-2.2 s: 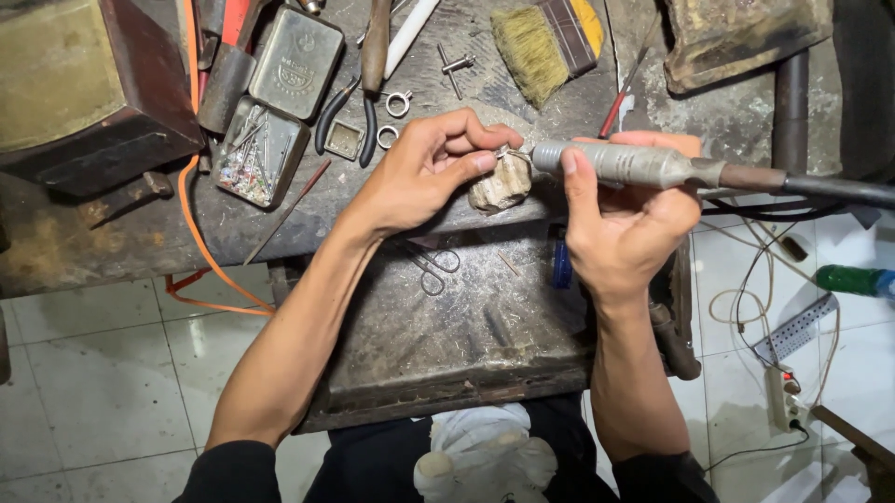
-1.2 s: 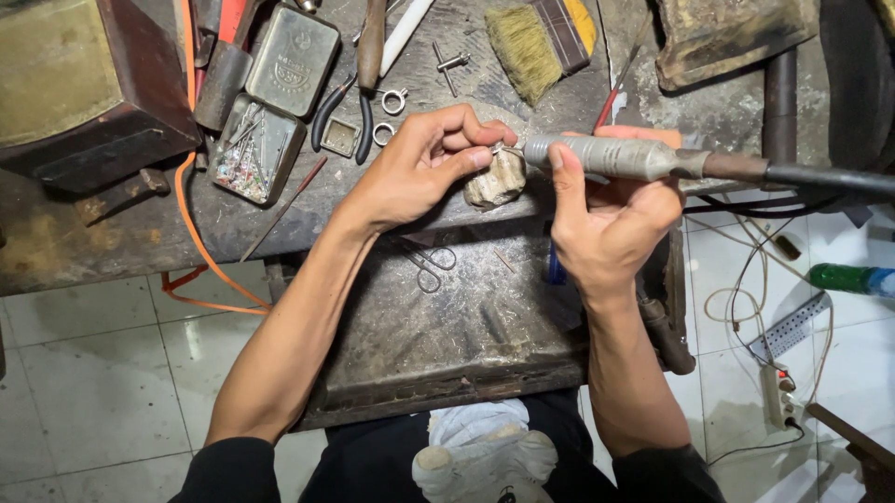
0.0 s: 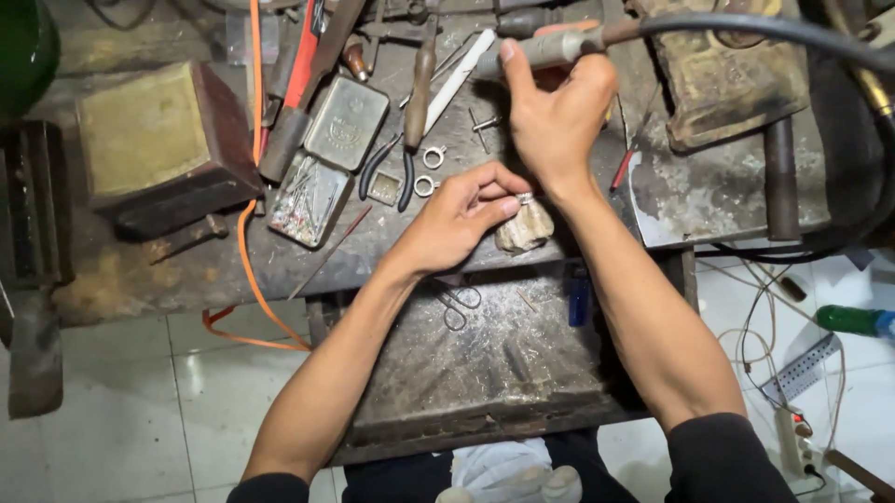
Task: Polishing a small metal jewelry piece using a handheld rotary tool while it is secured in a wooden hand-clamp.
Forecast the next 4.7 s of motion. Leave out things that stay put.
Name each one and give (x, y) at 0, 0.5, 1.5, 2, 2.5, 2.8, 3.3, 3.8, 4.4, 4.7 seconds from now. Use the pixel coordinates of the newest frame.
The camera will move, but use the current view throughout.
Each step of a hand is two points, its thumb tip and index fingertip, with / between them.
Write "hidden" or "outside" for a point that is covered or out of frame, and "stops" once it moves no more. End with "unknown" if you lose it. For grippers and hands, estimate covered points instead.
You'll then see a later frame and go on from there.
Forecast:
gray handheld rotary tool: (545, 50) (644, 126) (650, 208) (647, 198) (641, 205) (665, 218) (654, 221) (649, 219) (641, 216) (643, 210)
right hand: (512, 41)/(528, 46) (594, 105)/(620, 92) (606, 190)/(641, 185) (591, 188)/(626, 180) (583, 195)/(622, 187) (620, 196)/(657, 196) (605, 201)/(642, 198) (602, 200)/(637, 198) (584, 201)/(617, 197) (587, 200)/(620, 193)

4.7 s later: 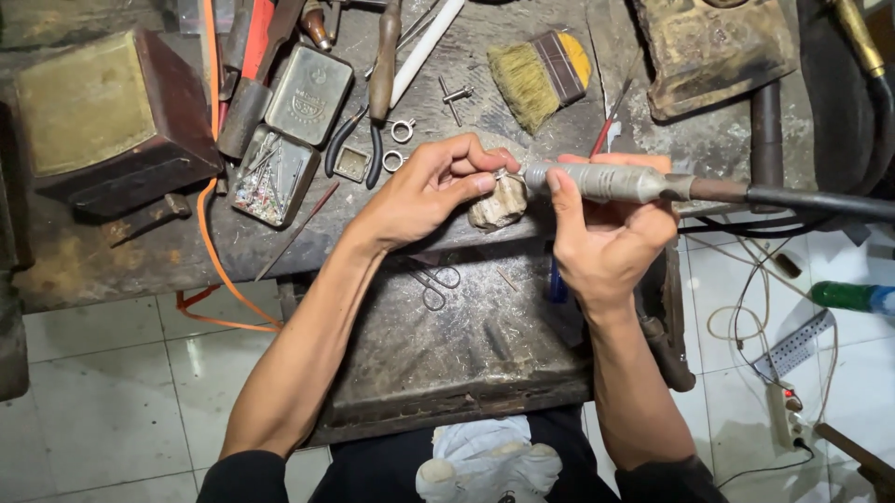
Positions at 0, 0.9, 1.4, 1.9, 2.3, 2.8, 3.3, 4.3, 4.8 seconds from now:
gray handheld rotary tool: (613, 182) (619, 187) (616, 188) (606, 193) (608, 189) (621, 188) (555, 31) (627, 198) (615, 194)
left hand: (495, 181)/(485, 183) (492, 183)/(497, 174) (493, 184)/(496, 175) (493, 183)/(499, 176) (494, 182)/(499, 175) (492, 184)/(497, 172) (488, 180)/(486, 175) (491, 185)/(498, 167) (493, 185)/(499, 169)
right hand: (555, 172)/(590, 164) (564, 172)/(599, 172) (559, 168)/(591, 168) (543, 174)/(590, 170) (543, 173)/(591, 169) (562, 164)/(600, 164) (517, 22)/(532, 13) (585, 164)/(617, 173) (569, 159)/(589, 172)

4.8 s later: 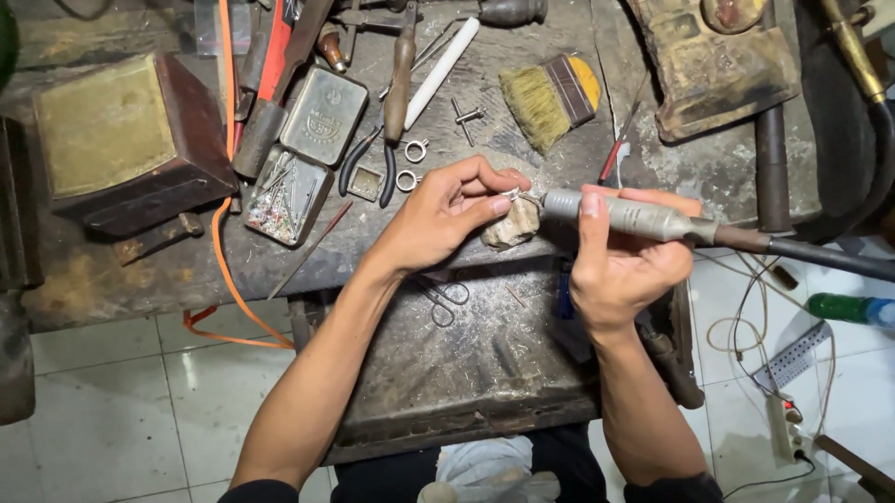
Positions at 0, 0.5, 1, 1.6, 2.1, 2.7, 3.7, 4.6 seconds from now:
right hand: (586, 183)/(606, 195) (574, 189)/(603, 193) (585, 185)/(612, 192) (588, 183)/(611, 188) (578, 190)/(606, 196) (568, 191)/(604, 191) (583, 193)/(612, 193) (579, 193)/(605, 194)

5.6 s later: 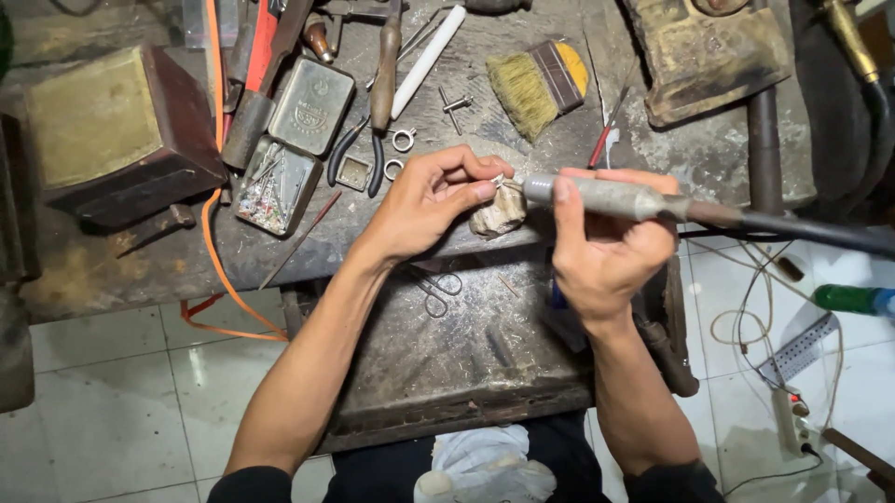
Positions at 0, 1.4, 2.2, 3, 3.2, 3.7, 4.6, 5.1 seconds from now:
gray handheld rotary tool: (610, 197) (615, 204) (612, 204) (608, 199) (609, 194) (609, 195) (650, 199) (648, 201)
right hand: (555, 173)/(587, 178) (559, 175)/(590, 183) (560, 176)/(591, 184) (541, 178)/(580, 177) (535, 177)/(577, 176) (543, 180)/(582, 177) (600, 169)/(633, 171) (613, 179)/(644, 180)

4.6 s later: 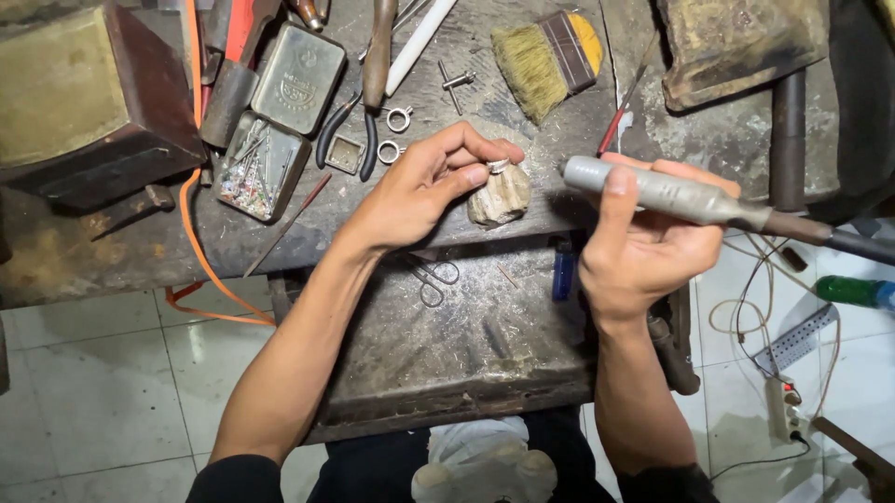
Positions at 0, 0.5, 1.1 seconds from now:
left hand: (487, 173)/(504, 156) (488, 170)/(499, 162) (486, 130)/(510, 134)
right hand: (613, 159)/(649, 162) (627, 171)/(661, 173) (626, 174)/(658, 173)

